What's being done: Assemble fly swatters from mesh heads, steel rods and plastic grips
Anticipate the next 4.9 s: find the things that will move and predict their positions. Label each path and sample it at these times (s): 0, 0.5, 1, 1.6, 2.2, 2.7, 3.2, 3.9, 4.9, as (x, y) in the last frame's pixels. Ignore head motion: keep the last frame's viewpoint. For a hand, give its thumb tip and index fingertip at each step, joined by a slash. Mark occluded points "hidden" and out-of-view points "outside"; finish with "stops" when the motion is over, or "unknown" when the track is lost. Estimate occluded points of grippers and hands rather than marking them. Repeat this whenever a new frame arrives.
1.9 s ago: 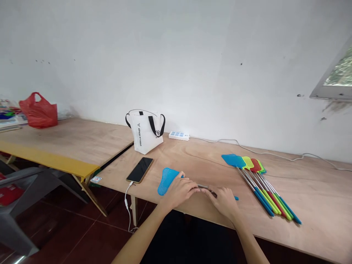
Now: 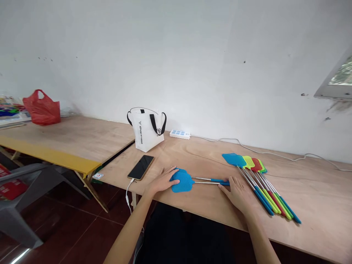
left hand: (180, 182)/(180, 171) (177, 172)/(176, 169) (178, 173)/(176, 169) (179, 173)/(179, 171) (179, 176)/(180, 169) (178, 173)/(178, 168) (176, 172)/(177, 168) (177, 173)/(178, 166) (153, 166)/(146, 159)
right hand: (222, 184)/(224, 183) (221, 185)/(221, 186) (216, 187)/(216, 189) (219, 184)/(219, 185) (219, 184)/(217, 182) stops

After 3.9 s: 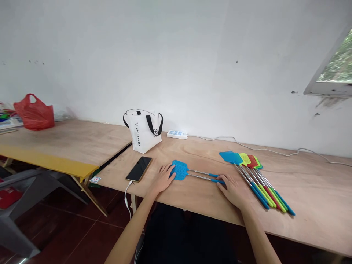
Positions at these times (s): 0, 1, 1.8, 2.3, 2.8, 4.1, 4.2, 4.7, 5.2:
black smartphone: (139, 169) (143, 168) (149, 170) (149, 167) (152, 165) (141, 168) (140, 168) (147, 164) (154, 164)
left hand: (175, 173)/(176, 166) (151, 167)/(144, 160) (156, 169)/(145, 166) (157, 165)/(146, 160) (162, 161)/(155, 159) (149, 167)/(137, 161) (147, 167)/(134, 161) (153, 164)/(141, 149) (162, 163)/(147, 147)
right hand: (219, 182)/(217, 181) (220, 183)/(217, 181) (220, 183)/(217, 181) (219, 183)/(217, 181) (193, 193)/(189, 190) (226, 183)/(224, 182) stops

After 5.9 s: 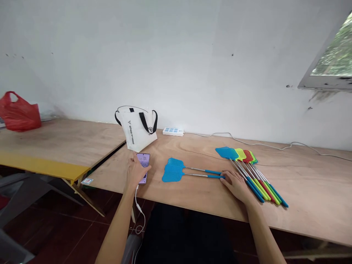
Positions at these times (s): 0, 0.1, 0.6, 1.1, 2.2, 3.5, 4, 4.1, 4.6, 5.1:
blue fly swatter: (191, 175) (191, 175) (191, 175) (195, 178) (229, 165) stops
blue fly swatter: (193, 169) (193, 169) (193, 169) (197, 173) (234, 163) stops
left hand: (149, 165)/(134, 152) (149, 165)/(135, 153) (145, 164)/(142, 155) (178, 172)/(178, 166) (160, 163)/(154, 156) unknown
right hand: (222, 179)/(221, 177) (222, 179)/(221, 177) (221, 179)/(218, 177) (210, 181)/(205, 179) (238, 175)/(235, 166) (240, 178)/(240, 172) stops

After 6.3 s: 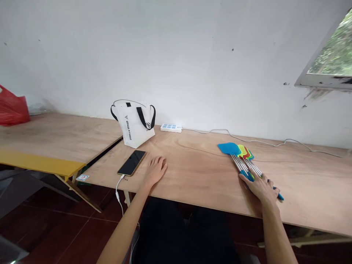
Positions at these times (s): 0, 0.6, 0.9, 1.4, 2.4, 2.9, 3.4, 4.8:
stack of blue mesh heads: (229, 148) (232, 148) (233, 148) (232, 148) (232, 148) (233, 148) (232, 148) (174, 169)
bundle of steel rods with blue grips: (242, 166) (244, 167) (244, 167) (243, 167) (243, 167) (243, 167) (243, 167) (201, 180)
right hand: (242, 173)/(250, 170) (243, 173)/(253, 170) (243, 173)/(252, 171) (243, 173)/(252, 171) (243, 173)/(250, 169) (243, 173)/(248, 169) (243, 173)/(248, 171) (212, 188)/(208, 181)

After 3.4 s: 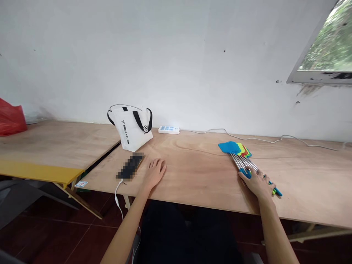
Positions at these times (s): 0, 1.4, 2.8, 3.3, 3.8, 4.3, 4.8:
stack of blue mesh heads: (229, 147) (173, 171) (166, 179) (162, 180) (168, 172) (175, 170) (178, 179)
bundle of steel rods with blue grips: (241, 165) (200, 181) (202, 178) (200, 179) (207, 180) (212, 175) (206, 177)
left hand: (165, 166)/(164, 161) (164, 162)/(166, 160) (186, 181)/(184, 181) (183, 181)/(181, 183) (187, 176)/(185, 171) (161, 156)/(169, 155) (168, 180)/(186, 169)
right hand: (241, 171)/(247, 169) (211, 188)/(207, 181) (202, 180)/(199, 178) (199, 182)/(196, 180) (206, 179)/(202, 181) (211, 176)/(204, 173) (210, 180)/(199, 174)

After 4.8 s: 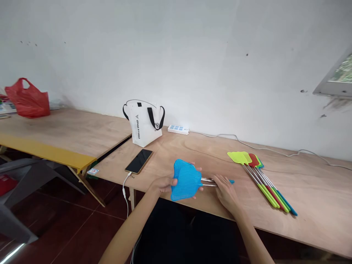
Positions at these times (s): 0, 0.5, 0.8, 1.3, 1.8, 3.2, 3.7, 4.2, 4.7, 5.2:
stack of blue mesh heads: (185, 180) (205, 214) (206, 212) (202, 196) (210, 211) (193, 166) (185, 159) (180, 144) stops
bundle of steel rods with blue grips: (215, 183) (217, 185) (217, 180) (217, 176) (216, 172) (192, 143) (216, 147) (212, 149) (212, 149) (217, 148)
left hand: (178, 180)/(195, 172) (202, 250)/(224, 192) (209, 240)/(223, 194) (209, 210)/(216, 178) (215, 241)/(227, 204) (202, 175)/(204, 157) (188, 170)/(192, 155) (178, 150)/(184, 144) (184, 148)/(185, 140) (188, 153)/(188, 142)
right hand: (217, 186)/(206, 178) (216, 186)/(210, 184) (214, 184)/(210, 181) (217, 180)/(218, 166) (216, 170)/(210, 171) (187, 136)/(185, 139) (211, 139)/(208, 139) (208, 144)/(209, 148) (209, 144)/(209, 148) (215, 144)/(214, 148)

